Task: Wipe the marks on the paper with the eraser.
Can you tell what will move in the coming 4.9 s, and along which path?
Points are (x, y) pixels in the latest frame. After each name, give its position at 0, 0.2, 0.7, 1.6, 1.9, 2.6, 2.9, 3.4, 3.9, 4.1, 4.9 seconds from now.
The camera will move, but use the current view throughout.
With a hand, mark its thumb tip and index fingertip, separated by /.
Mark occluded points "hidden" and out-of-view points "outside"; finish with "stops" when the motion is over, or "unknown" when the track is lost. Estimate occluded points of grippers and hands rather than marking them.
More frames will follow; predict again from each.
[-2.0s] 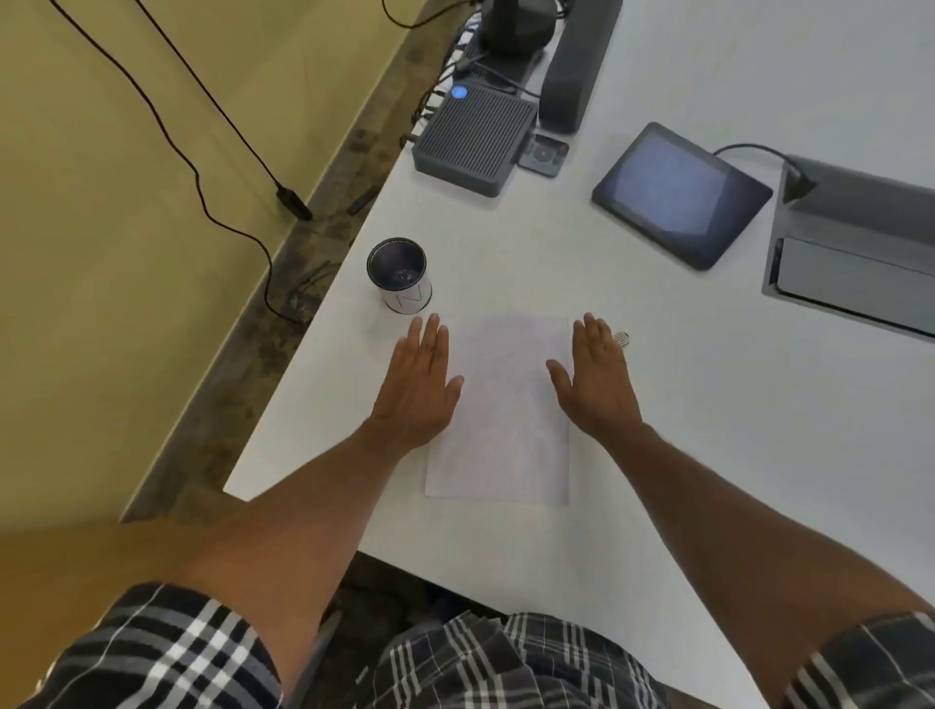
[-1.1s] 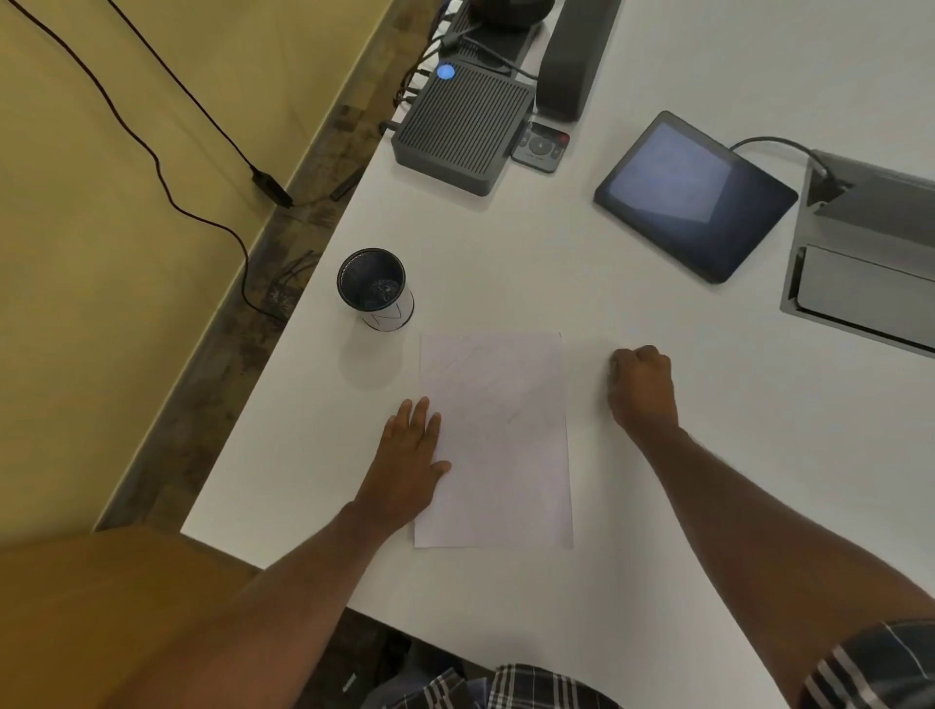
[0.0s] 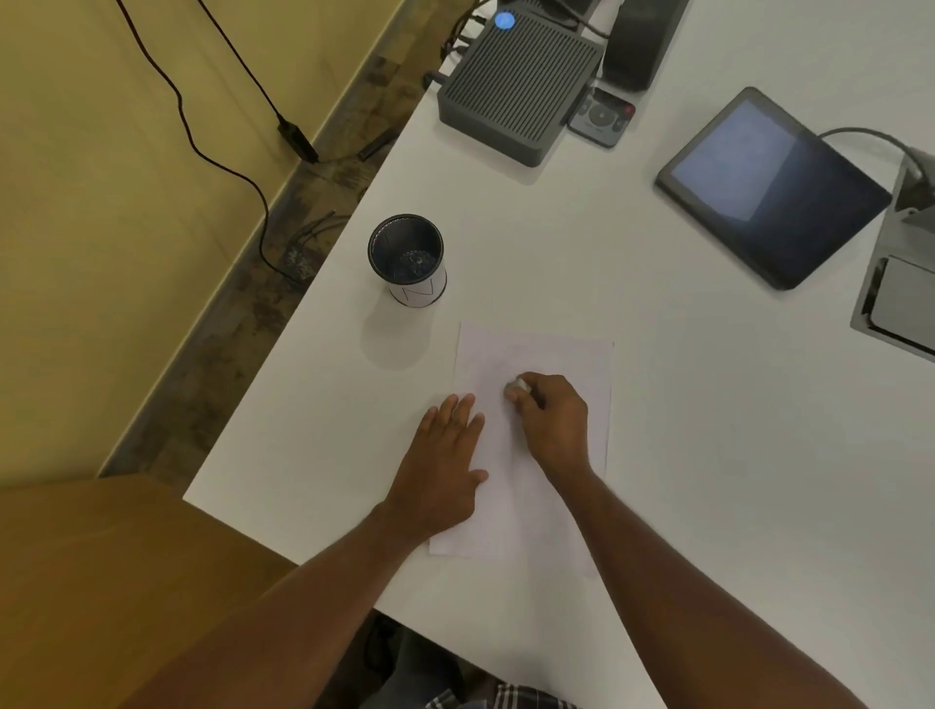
small white eraser: (522, 386) (511, 375) (498, 346) (493, 338) (486, 345) (482, 356) (484, 359) (474, 361) (485, 344) (487, 339) (488, 360)
left hand: (480, 476)/(474, 419) (477, 447)/(468, 392) (483, 435)/(456, 352) (483, 436)/(457, 353) (484, 437)/(456, 354) (483, 432)/(446, 352) (476, 441)/(476, 405) (471, 434)/(470, 404) stops
right hand: (515, 385)/(511, 388) (510, 374)/(505, 379) (498, 344)/(496, 361) (506, 332)/(509, 352) (486, 348)/(490, 364) (482, 354)/(483, 358) (480, 359)/(481, 357) (481, 355)/(482, 353) (485, 346)/(484, 350) (491, 341)/(492, 346) (493, 360)/(496, 377)

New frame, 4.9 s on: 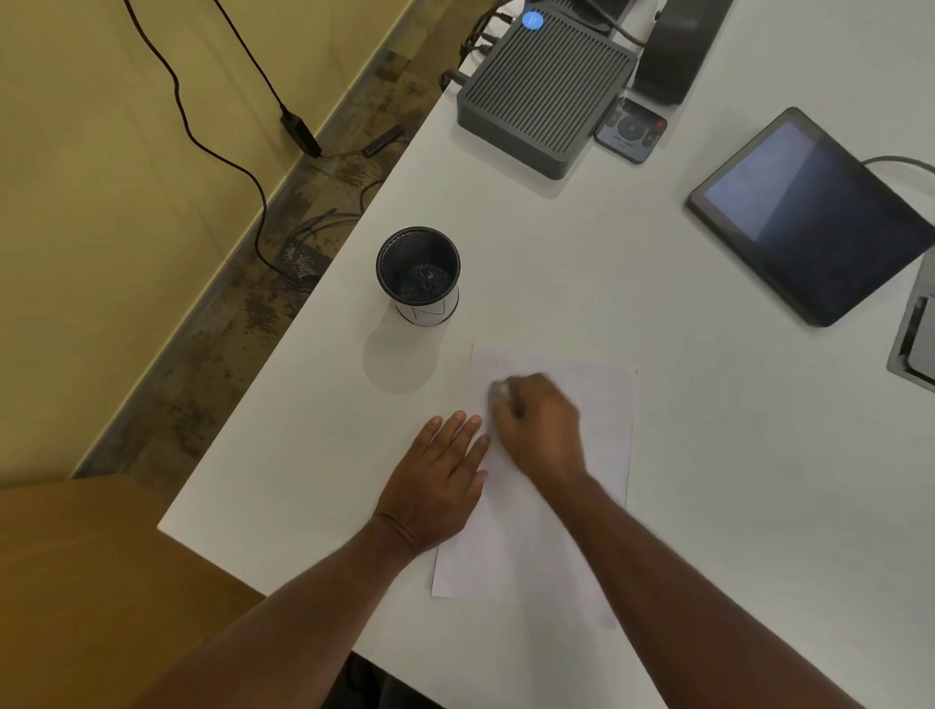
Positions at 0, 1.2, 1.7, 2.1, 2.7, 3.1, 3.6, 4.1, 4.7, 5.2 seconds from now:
small white eraser: (501, 389) (522, 370) (475, 396) (493, 370) (516, 385) (500, 397) (533, 364) (479, 410) (486, 404) (532, 371)
right hand: (507, 389)/(510, 408) (522, 372)/(524, 387) (488, 391)/(491, 397) (508, 365)/(511, 381) (523, 384)/(528, 410) (517, 389)/(522, 404) (534, 361)/(537, 383) (494, 402)/(499, 413) (490, 402)/(496, 414) (531, 370)/(535, 393)

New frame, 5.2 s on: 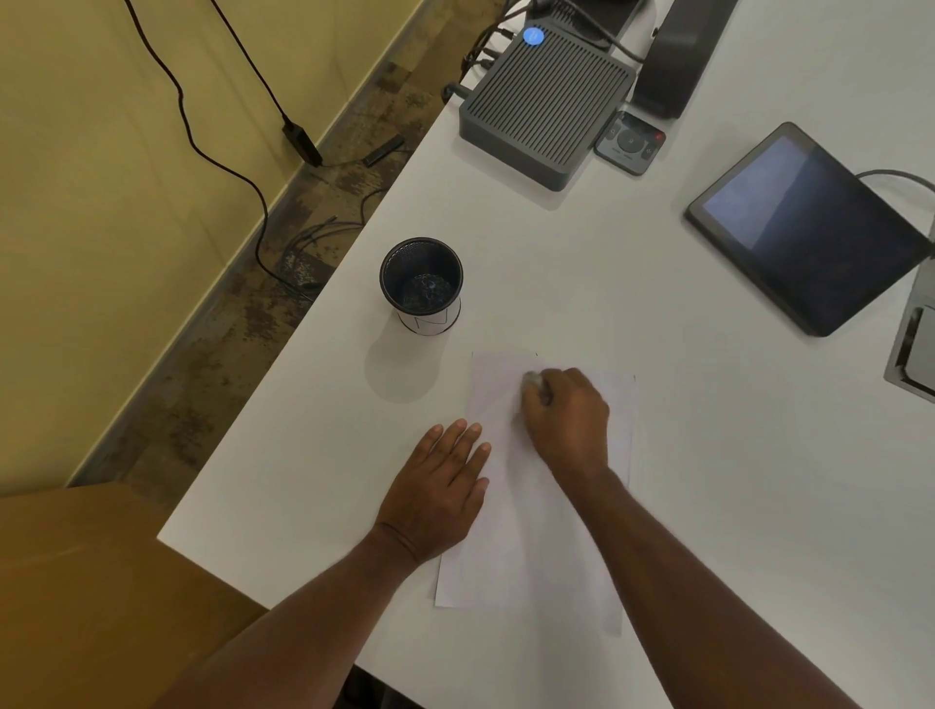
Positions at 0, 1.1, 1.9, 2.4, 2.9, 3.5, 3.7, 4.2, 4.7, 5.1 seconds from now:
small white eraser: (535, 380) (564, 362) (500, 408) (523, 381) (548, 366) (558, 384) (545, 391) (576, 359) (471, 447) (485, 426)
left hand: (480, 473)/(478, 439) (478, 453)/(456, 385) (479, 454)/(459, 385) (480, 453)/(459, 383) (480, 453)/(457, 382) (480, 453)/(458, 381) (480, 453)/(458, 381) (480, 452)/(458, 381) (485, 473)/(470, 387) (485, 475)/(468, 387)
right hand: (534, 380)/(537, 402) (555, 370)/(560, 392) (518, 407)/(523, 420) (529, 385)/(534, 400) (537, 378)/(541, 402) (571, 381)/(576, 403) (552, 397)/(559, 416) (580, 362)/(587, 387) (487, 448)/(490, 450) (505, 419)/(511, 429)

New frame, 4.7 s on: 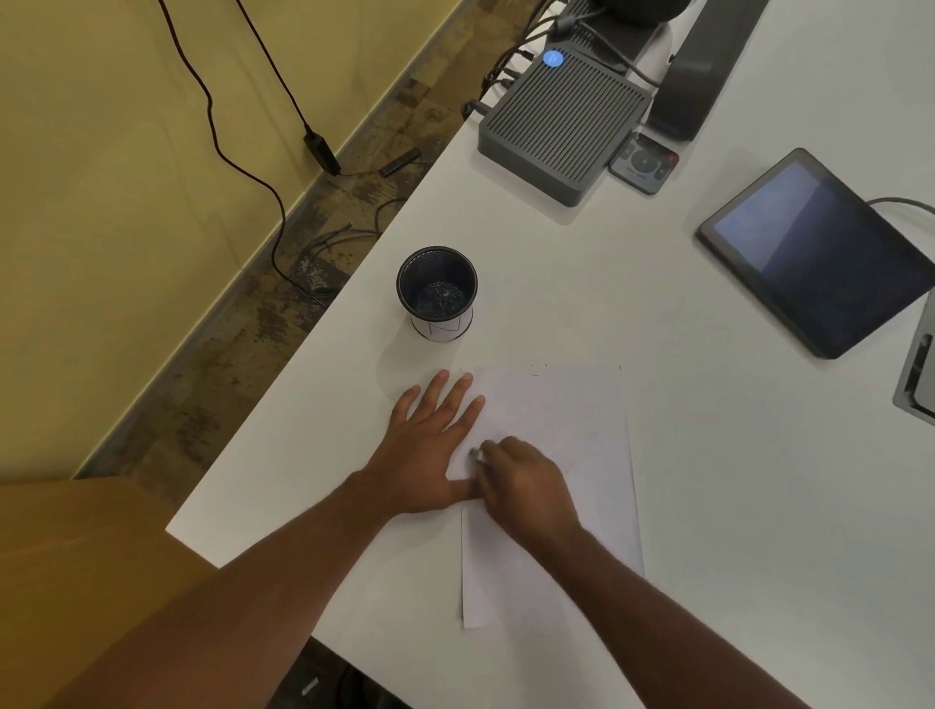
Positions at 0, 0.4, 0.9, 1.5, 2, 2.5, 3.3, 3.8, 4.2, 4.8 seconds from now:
small white eraser: (478, 453) (493, 433) (549, 393) (549, 407) (563, 399) (515, 426) (557, 393) (571, 374) (589, 377) (486, 456)
white sheet of paper: (549, 493) (549, 491) (550, 492) (549, 492) (550, 491) (548, 491) (549, 490) (548, 491) (546, 490) (530, 480)
right hand: (493, 455)/(496, 457) (513, 427)/(518, 437) (555, 398)/(559, 413) (553, 414)/(558, 431) (550, 415)/(554, 431) (519, 440)/(525, 447) (561, 397)/(567, 414) (564, 392)/(572, 412) (587, 382)/(588, 410) (501, 453)/(506, 462)

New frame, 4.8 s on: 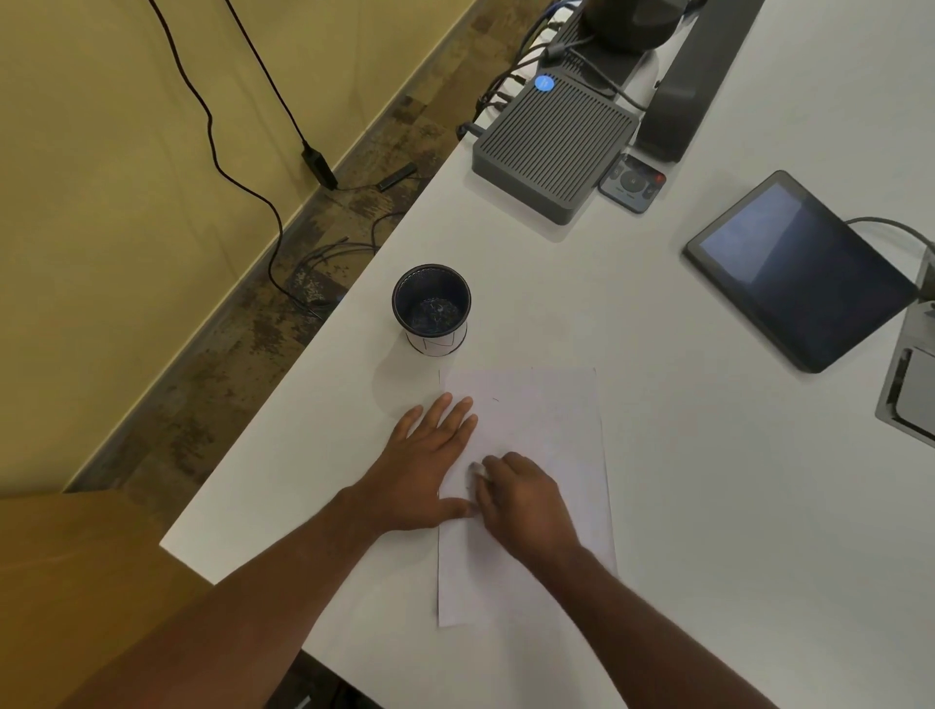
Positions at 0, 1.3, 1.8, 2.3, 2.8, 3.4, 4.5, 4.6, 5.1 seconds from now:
small white eraser: (479, 469) (557, 400) (517, 428) (570, 386) (545, 406) (508, 432) (491, 466) (529, 430) (566, 399)
right hand: (494, 466)/(499, 475) (566, 403)/(572, 425) (536, 425)/(546, 442) (582, 389)/(587, 411) (532, 427)/(538, 444) (528, 430)/(534, 448) (500, 482)/(507, 490) (545, 432)/(551, 449) (570, 406)/(576, 426)

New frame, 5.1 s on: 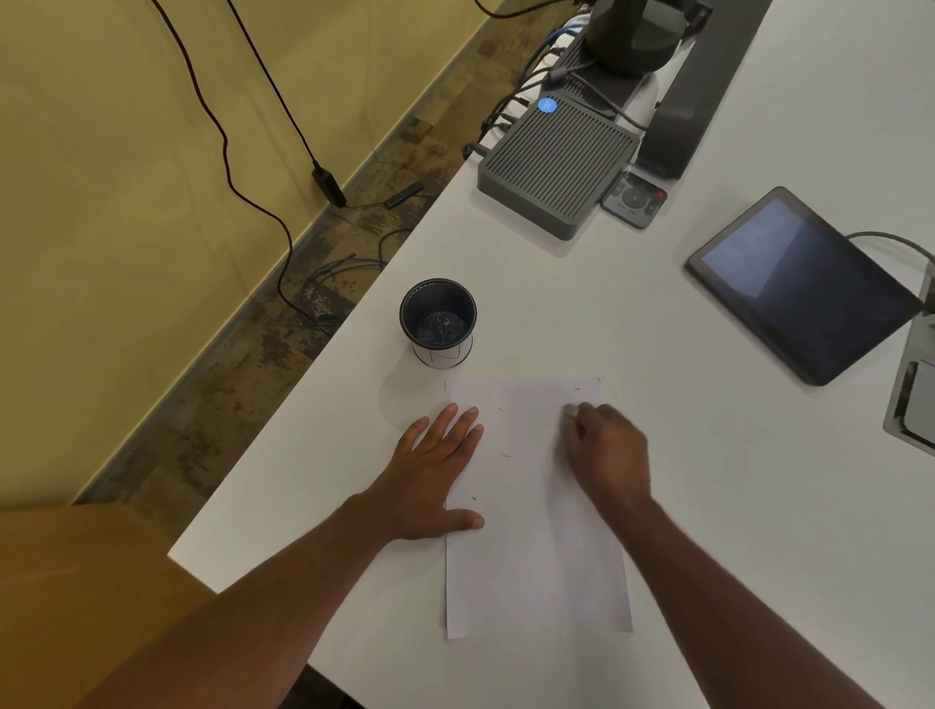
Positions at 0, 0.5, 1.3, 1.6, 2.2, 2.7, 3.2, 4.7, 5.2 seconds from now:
small white eraser: (571, 411) (552, 424) (522, 480) (513, 487) (562, 434) (578, 414) (551, 437) (551, 445) (558, 461)
right hand: (575, 418)/(582, 438) (573, 422)/(585, 445) (547, 472)/(556, 489) (522, 495)/(531, 506) (567, 443)/(578, 460) (578, 425)/(587, 448) (557, 441)/(565, 461) (551, 451)/(555, 475) (555, 457)/(560, 488)

